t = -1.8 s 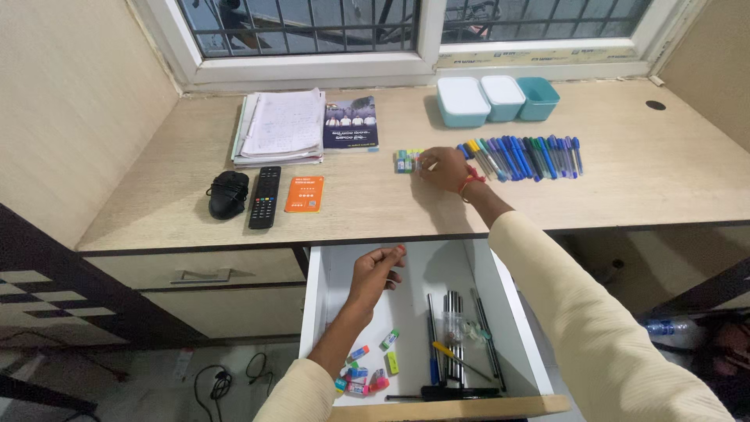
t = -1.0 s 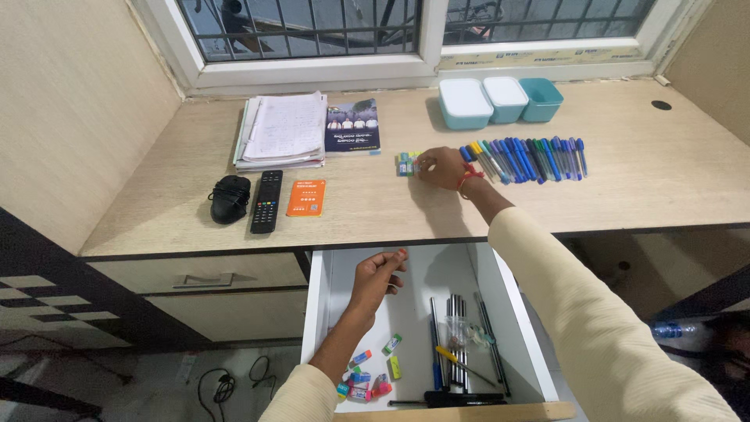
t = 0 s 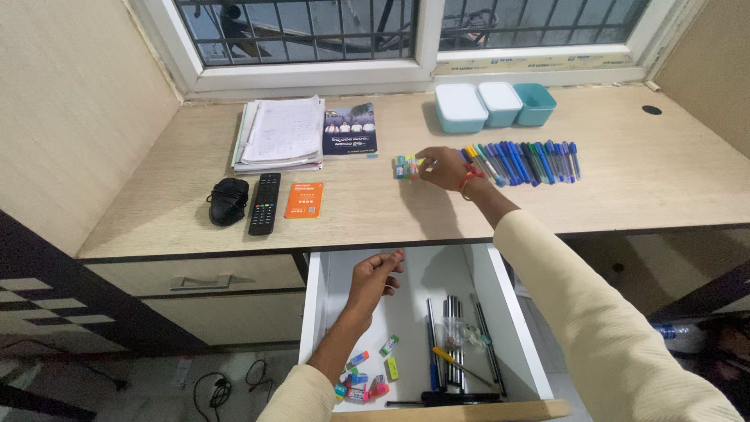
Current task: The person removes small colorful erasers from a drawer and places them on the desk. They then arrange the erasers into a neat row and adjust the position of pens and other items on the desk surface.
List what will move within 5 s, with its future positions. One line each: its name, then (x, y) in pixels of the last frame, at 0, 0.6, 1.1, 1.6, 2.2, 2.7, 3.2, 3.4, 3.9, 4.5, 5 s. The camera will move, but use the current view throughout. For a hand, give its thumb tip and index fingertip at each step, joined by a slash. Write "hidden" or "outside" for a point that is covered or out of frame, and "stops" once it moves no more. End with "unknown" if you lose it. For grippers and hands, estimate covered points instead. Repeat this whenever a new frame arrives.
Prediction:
orange eraser with paper sleeve: (359, 359) (359, 359) (359, 359) (359, 359) (359, 359) (359, 359) (359, 359) (361, 356) (368, 348) (377, 339) (391, 311)
left hand: (398, 256)/(405, 263) (400, 258)/(406, 267) (399, 255)/(404, 268) (397, 258)/(404, 265) (403, 258)/(407, 266) (419, 285)/(417, 285) (383, 350)/(382, 324) (370, 360)/(370, 336) (365, 360)/(368, 345) (376, 346)/(377, 337) (392, 311)/(393, 303)
right hand: (421, 175)/(419, 158) (418, 166)/(414, 142) (430, 202)/(428, 172) (441, 273)/(439, 247) (428, 303)/(426, 277) (426, 312)/(422, 294) stops

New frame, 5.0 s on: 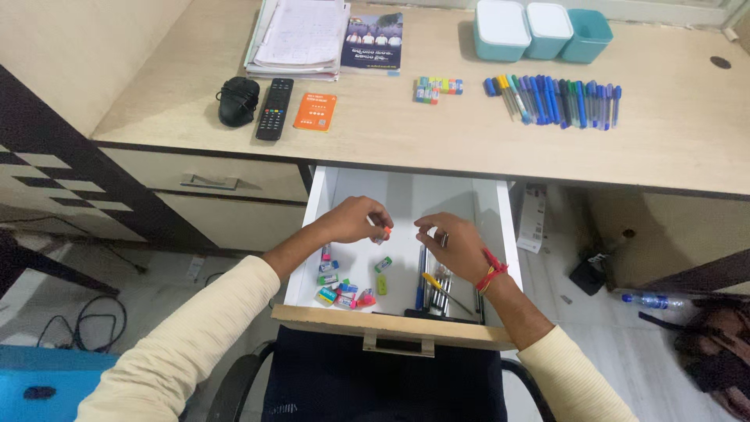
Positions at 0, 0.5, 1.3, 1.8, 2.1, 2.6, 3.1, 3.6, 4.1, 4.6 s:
orange eraser with paper sleeve: (383, 234) (407, 199) (427, 205) (427, 203) (427, 202) (427, 203) (430, 184) (450, 103) (439, 93) (438, 94)
left hand: (385, 235)/(387, 229) (405, 202)/(410, 189) (421, 204)/(431, 193) (423, 204)/(430, 195) (420, 204)/(430, 195) (419, 206)/(429, 198) (417, 206)/(424, 189) (409, 202)/(417, 201) (405, 201)/(409, 204) (406, 205)/(409, 208)
right hand: (420, 238)/(417, 225) (421, 235)/(418, 222) (428, 218)/(433, 199) (427, 218)/(434, 199) (430, 217)/(434, 195) (427, 222)/(431, 195) (437, 201)/(435, 174) (451, 117)/(457, 98) (444, 102)/(448, 86) (442, 104)/(443, 92)

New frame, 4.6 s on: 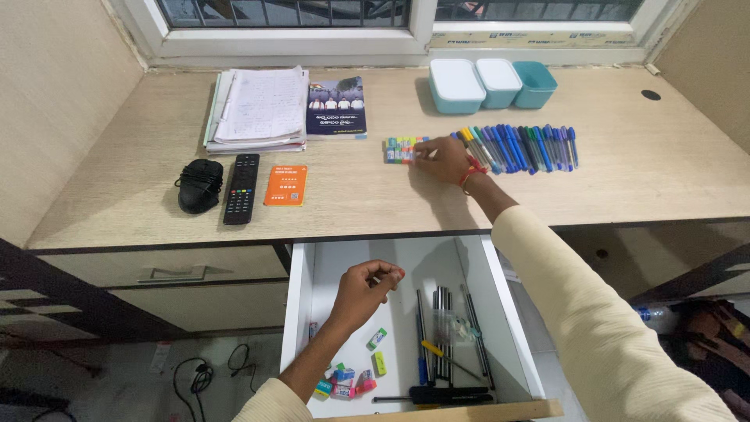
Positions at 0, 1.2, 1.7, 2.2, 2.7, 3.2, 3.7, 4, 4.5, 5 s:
green eraser with paper sleeve: (376, 339) (376, 339) (376, 339) (376, 339) (376, 339) (376, 339) (390, 335) (388, 334) (393, 310) (402, 275)
left hand: (398, 275)/(400, 276) (398, 273)/(398, 277) (397, 274)/(397, 277) (394, 278)/(398, 279) (396, 278)/(396, 277) (395, 300)/(391, 298) (392, 351)/(375, 330) (389, 350)/(378, 327) (396, 320)/(389, 309) (396, 275)/(407, 266)
right hand: (416, 161)/(414, 150) (418, 160)/(414, 148) (424, 168)/(425, 148) (438, 207)/(439, 179) (412, 271)/(413, 250) (413, 283)/(412, 266) (412, 285)/(411, 270) (412, 284)/(410, 270) (414, 286)/(411, 273) (413, 295)/(407, 265)

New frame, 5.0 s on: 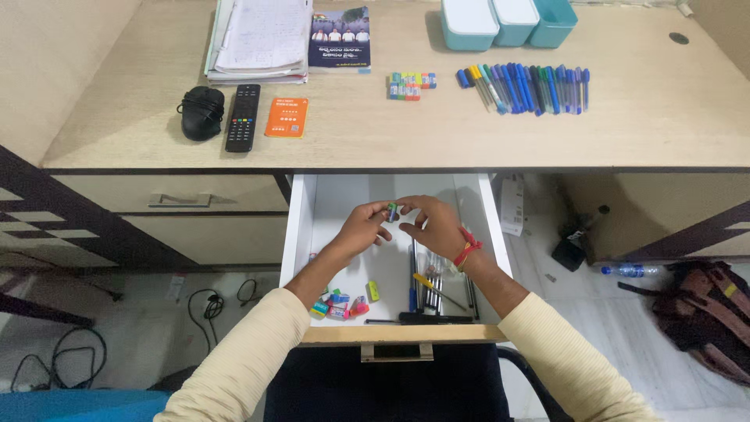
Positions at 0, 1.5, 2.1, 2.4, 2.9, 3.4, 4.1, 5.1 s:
green eraser with paper sleeve: (393, 212) (397, 209) (425, 158) (443, 106) (430, 91) (425, 97) stops
left hand: (387, 213)/(399, 206) (392, 215)/(397, 211) (390, 216)/(395, 217) stops
right hand: (401, 230)/(397, 202) (399, 227)/(398, 200) (429, 174)/(429, 148) (441, 117)/(447, 96) (429, 101)/(432, 82) (428, 103)/(429, 89) (428, 103)/(427, 89) (427, 103)/(424, 93)

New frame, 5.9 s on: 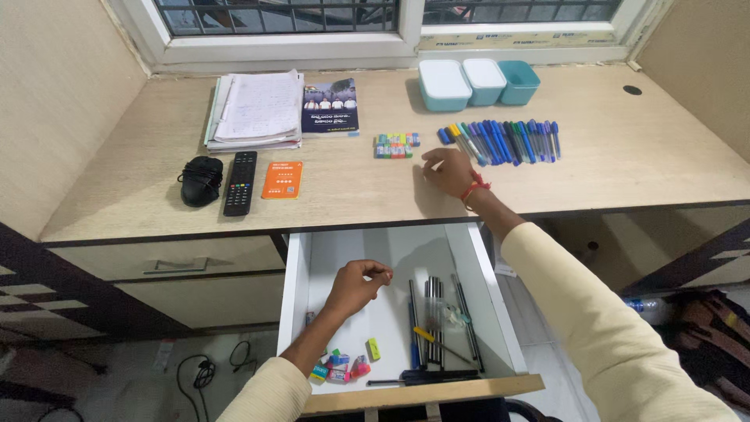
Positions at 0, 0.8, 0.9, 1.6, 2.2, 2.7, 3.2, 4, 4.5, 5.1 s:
left hand: (388, 275)/(390, 275) (378, 169)/(361, 136) (377, 169)/(356, 128) (393, 158)/(369, 126) (388, 152)/(370, 126) (391, 150)/(379, 129) (340, 135)/(342, 115) (333, 138)/(334, 121) (281, 185)/(273, 175) (275, 192)/(275, 177)
right hand: (427, 171)/(425, 158) (443, 150)/(441, 136) (442, 146)/(439, 131) (418, 141)/(425, 124) (416, 157)/(421, 131) (411, 154)/(424, 124) (408, 150)/(430, 118) (396, 152)/(420, 124) (341, 180)/(332, 165) (300, 194)/(288, 183)

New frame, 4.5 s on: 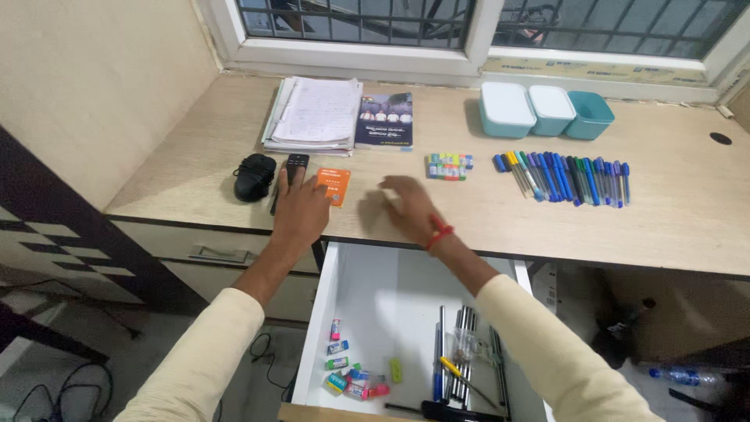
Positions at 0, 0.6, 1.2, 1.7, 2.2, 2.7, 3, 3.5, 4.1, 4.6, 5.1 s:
black remote control: (289, 179) (289, 179) (294, 184) (305, 182) stops
black computer mouse: (254, 177) (254, 177) (254, 177) (254, 177) (254, 175) (264, 171) stops
left hand: (329, 200)/(322, 189) (321, 206)/(324, 190) (302, 199)/(288, 198) (315, 194)/(293, 191) (269, 184)/(240, 167) (281, 178)/(252, 164) (277, 174)/(241, 159) (349, 185)/(337, 164) (425, 225)/(422, 206) (423, 226)/(417, 208) (443, 239)/(439, 222)
right hand: (389, 203)/(382, 186) (346, 211)/(336, 199) (347, 211)/(338, 199) (348, 211)/(339, 199) (349, 212)/(338, 199) (349, 211)/(340, 199) (351, 213)/(339, 199) (419, 201)/(413, 188) (475, 179)/(488, 167) (523, 175)/(536, 164) (520, 190)/(528, 188)

